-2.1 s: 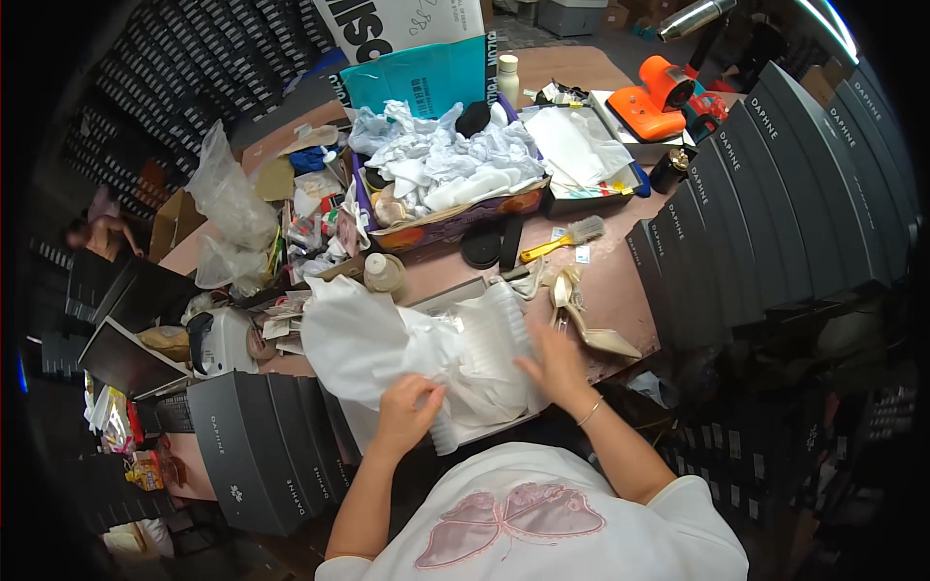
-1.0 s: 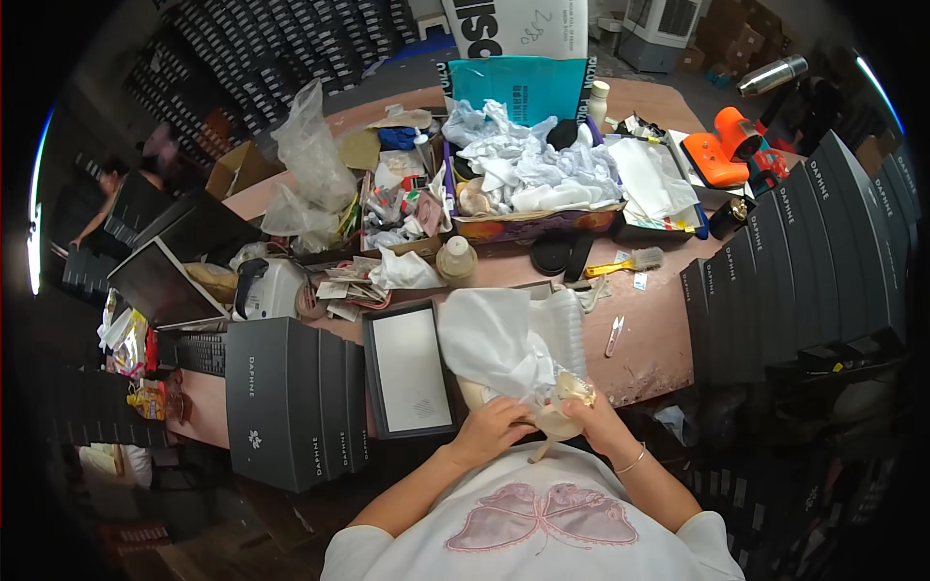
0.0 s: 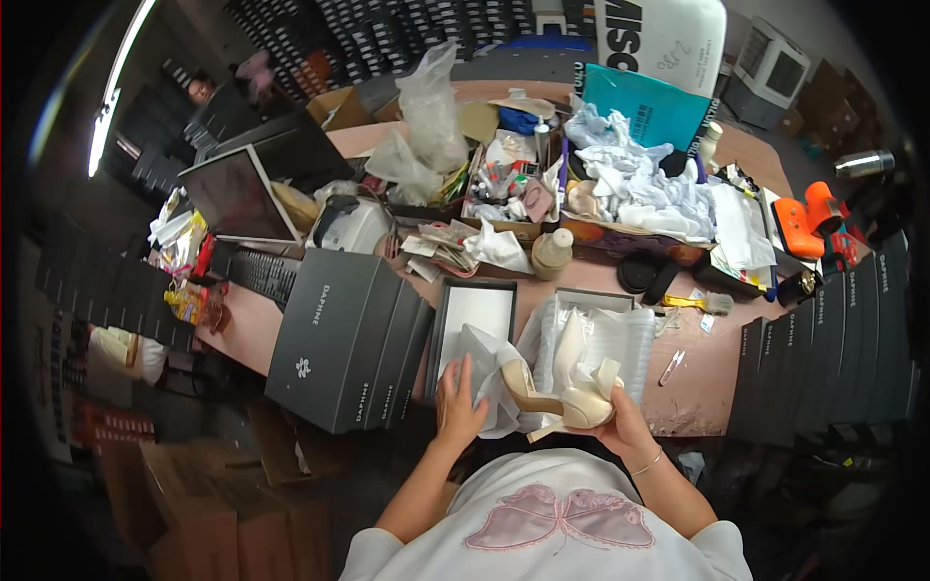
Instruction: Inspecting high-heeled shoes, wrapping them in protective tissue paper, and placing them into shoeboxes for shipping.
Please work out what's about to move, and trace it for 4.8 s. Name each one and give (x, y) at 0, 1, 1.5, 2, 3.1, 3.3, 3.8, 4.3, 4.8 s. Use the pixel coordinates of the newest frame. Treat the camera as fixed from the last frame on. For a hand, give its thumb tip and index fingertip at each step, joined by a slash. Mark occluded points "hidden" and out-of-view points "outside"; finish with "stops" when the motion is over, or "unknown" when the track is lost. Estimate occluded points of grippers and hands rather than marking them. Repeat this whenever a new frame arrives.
cream high-heeled shoe: (552, 399) (613, 370) hidden hidden hidden hidden hidden hidden hidden
white tissue shoe bag: (482, 378) (530, 310) (645, 340) (697, 347) (693, 360) (724, 357) (574, 390) (582, 357) (578, 352)
white ribbed foam sheet: (628, 352) (628, 352) (628, 352) (628, 352) (601, 361) (622, 358) (651, 362) (627, 358) (633, 362)
left hand: (474, 388)/(466, 358) (571, 358)/(570, 344) (652, 432)/(663, 422) (507, 435)/(504, 444) (581, 392)/(581, 355) (607, 376)/(604, 354) (563, 403)/(570, 363) (605, 370)/(577, 346) (598, 385)/(583, 356)
right hand: (609, 383)/(584, 381) (651, 372)/(619, 353) (644, 387)/(632, 368) (633, 391)/(640, 381) (701, 367)/(702, 359) (738, 351)/(733, 348) (634, 453)/(614, 440) (606, 401)/(614, 388) (619, 412)/(621, 406)

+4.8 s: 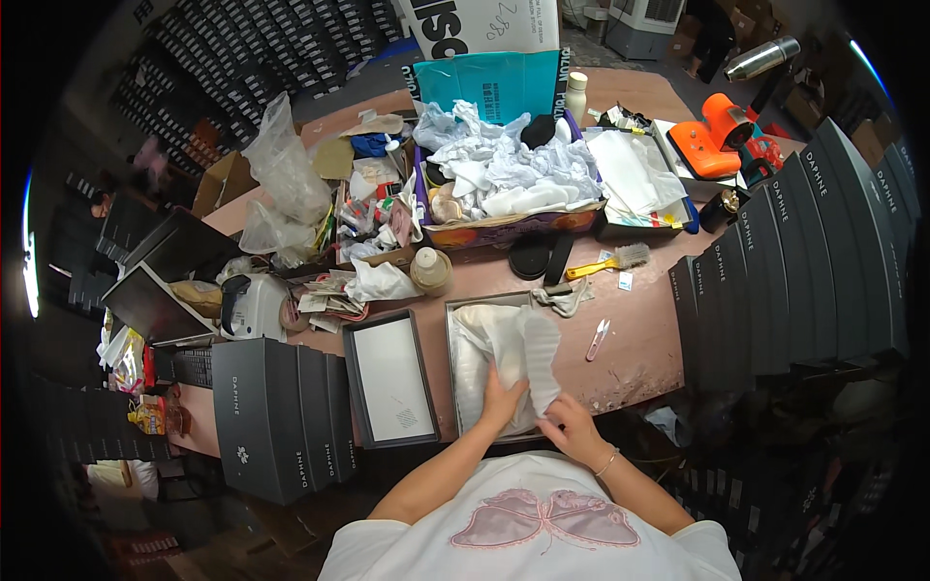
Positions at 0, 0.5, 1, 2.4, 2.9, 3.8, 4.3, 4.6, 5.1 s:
dark gray Daphne shoebox lid: (392, 379) (391, 379) (510, 363) (857, 240) hidden hidden hidden hidden hidden
white ribbed foam sheet: (541, 360) (496, 353) hidden hidden hidden hidden hidden hidden hidden
dark gray Daphne shoebox lid: (244, 418) (244, 418) (244, 418) (244, 418) (244, 418) (511, 375) (428, 391) (402, 389) (402, 389)
gray shoebox base: hidden hidden hidden hidden hidden (526, 449) (518, 377) stops
white ribbed foam sheet: hidden hidden hidden hidden hidden hidden (515, 375) (520, 362) (566, 348)
left hand: (526, 383)/(505, 357) (442, 416)/(428, 406) (470, 446)/(473, 422) (753, 346)/(772, 282) (260, 374)/(213, 344) (461, 381)/(480, 386) (418, 415)/(388, 382) (457, 420)/(447, 398) (528, 436)/(528, 415)
right hand: (545, 412)/(547, 405) (488, 397)/(490, 354) (542, 383)/(555, 352) unknown

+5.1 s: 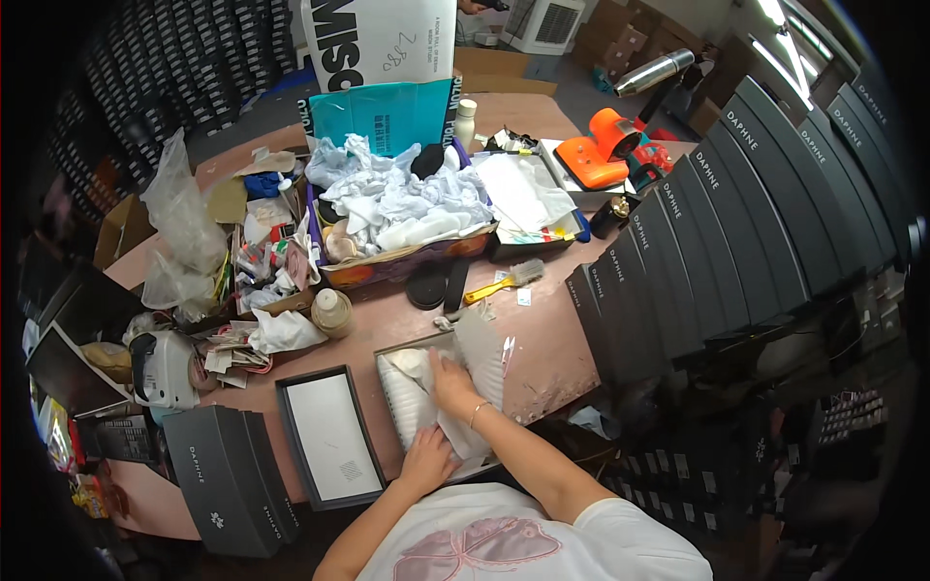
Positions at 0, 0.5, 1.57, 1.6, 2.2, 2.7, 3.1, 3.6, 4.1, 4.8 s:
gray shoebox base: (433, 407) (433, 407) (435, 409) (434, 408) (408, 408) stops
white ribbed foam sheet: (477, 370) (477, 385) (348, 422) (346, 421) (381, 416) stops
cream high-heeled shoe: (430, 378) (537, 352) (535, 365) stops
white tissue shoe bag: (445, 404) (536, 367) stops
cream high-heeled shoe: hidden hidden (427, 425) (427, 425) (398, 407) (381, 417) (379, 421) (398, 415) (418, 425) (395, 476)
white tissue shoe bag: hidden hidden (434, 432) (434, 432) (400, 411) (373, 408) (370, 456) (321, 458) (335, 424) (282, 436)
left hand: (460, 462)/(455, 442) (465, 463)/(456, 446) (394, 416)/(380, 405) (396, 413)/(380, 402) (370, 427)/(355, 408) (371, 437)/(368, 418) (337, 441)/(337, 422) (235, 472)/(251, 458) (314, 437)/(309, 436) (348, 449)/(389, 441)
right hand: (435, 386)/(436, 349) (539, 343)/(543, 310) (484, 412)/(486, 395) (485, 411)/(487, 396) (420, 445)/(422, 408) (406, 399)/(407, 372) (387, 502)/(369, 483) (424, 427)/(429, 388) (475, 420)/(472, 393) (397, 448)/(386, 436)

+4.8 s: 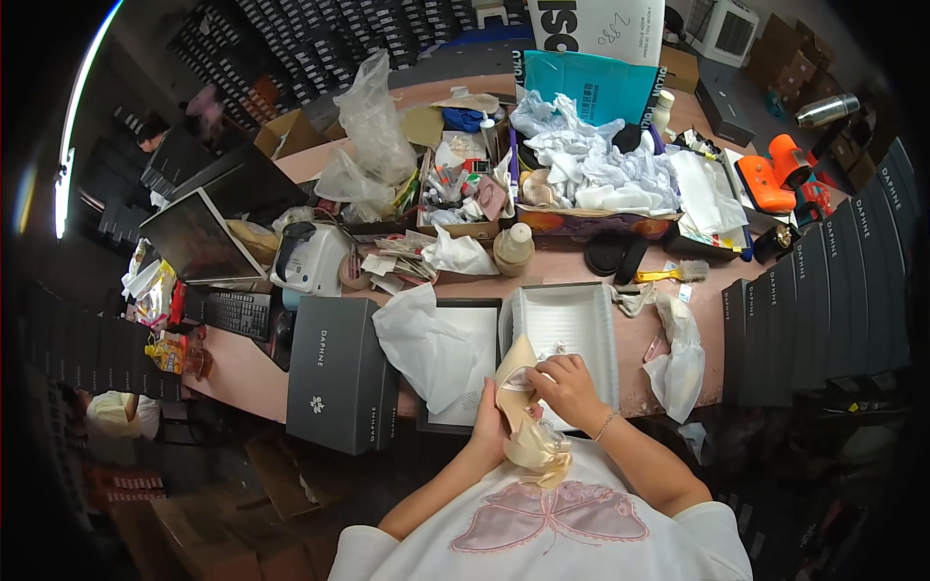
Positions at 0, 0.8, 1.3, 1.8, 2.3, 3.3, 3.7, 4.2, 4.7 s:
cream high-heeled shoe: (523, 414) (532, 416) (522, 417) (519, 416) (518, 405) (519, 410) (522, 423) (529, 418) (505, 400)
crumpled paper stuffing: (519, 381) (531, 387) (565, 365) (571, 346) (571, 346) (571, 346) (571, 346) (571, 346) (560, 341)
white toe insert: hidden hidden (509, 389) (526, 406) (570, 324) stops
left hand: (489, 375)/(531, 380) (496, 384)/(529, 382) (486, 382)/(516, 383) (482, 379)/(515, 379) (490, 376)/(514, 372) (500, 350)/(513, 352) (503, 354)/(523, 368) (516, 349)/(522, 351) (488, 376)/(510, 378)
right hand: (537, 388)/(532, 373) (528, 406)/(534, 373) (554, 386)/(566, 365) (552, 396)/(553, 384) (484, 374)/(496, 389) (486, 426)/(489, 383) (519, 423)/(517, 407) (517, 383)/(519, 372) (562, 342)/(563, 317)

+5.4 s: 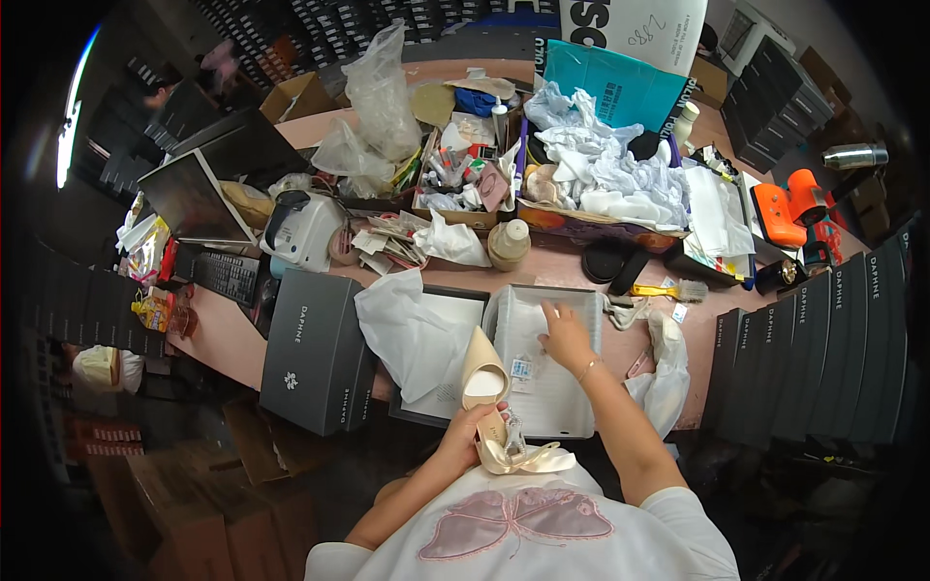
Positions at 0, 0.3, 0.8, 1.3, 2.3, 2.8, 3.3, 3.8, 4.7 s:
cream high-heeled shoe: (667, 369) (667, 369) (667, 369) (667, 369) (662, 369) (516, 376) (570, 362) (576, 362) (517, 406)
white tissue shoe bag: (664, 376) (664, 376) (664, 376) (664, 376) (656, 376) (512, 345) (573, 366) (565, 341) (540, 329)
cream high-heeled shoe: (491, 411) (486, 409) (494, 411) (498, 416) (421, 341) stops
crumpled paper stuffing: (529, 341) (524, 337) (509, 360) (493, 385) hidden hidden hidden hidden hidden
left hand: (491, 404)/(499, 399) (464, 383)/(492, 391) (477, 386)/(502, 396) (482, 391)/(504, 394) (518, 371)/(522, 357) (514, 369)/(518, 353) (513, 323)/(533, 329) (467, 252)/(487, 262) (505, 350)/(549, 373)
right hand: (542, 331)/(544, 310) (528, 350)/(523, 340) (550, 350)/(559, 321) (496, 406)/(493, 386) (658, 389)/(668, 377) (567, 422)/(570, 408) (569, 412)/(571, 385) (603, 405)/(613, 365) (537, 376)/(541, 357)

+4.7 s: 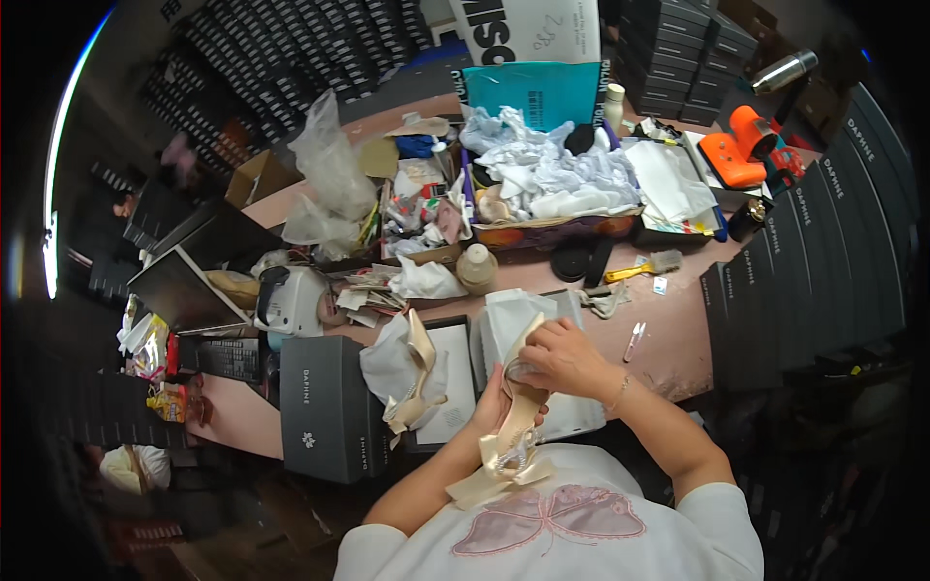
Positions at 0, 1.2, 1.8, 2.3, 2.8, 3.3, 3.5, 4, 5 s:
cream high-heeled shoe: (517, 414) (524, 437) (529, 429) (518, 431) (542, 436) (540, 436) (539, 431) (531, 430) (509, 434)
white toe insert: hidden hidden (554, 347) (554, 347) (554, 347) (554, 347) (554, 347) (554, 347) (497, 408)
left hand: (496, 366)/(544, 377) (479, 395)/(514, 388) (483, 387)/(517, 381) (472, 345)/(485, 347) (504, 354)/(513, 352) (500, 364)/(513, 361) (502, 369)/(520, 365) (487, 370)/(514, 365) (496, 403)/(493, 393)
right hand: (529, 381)/(528, 363) (508, 407)/(509, 401) (482, 397)/(499, 390) (468, 408)/(489, 400) (516, 411)/(510, 379) (501, 379)/(515, 379) (524, 398)/(521, 397) (486, 393)/(496, 394) (517, 420)/(521, 408)

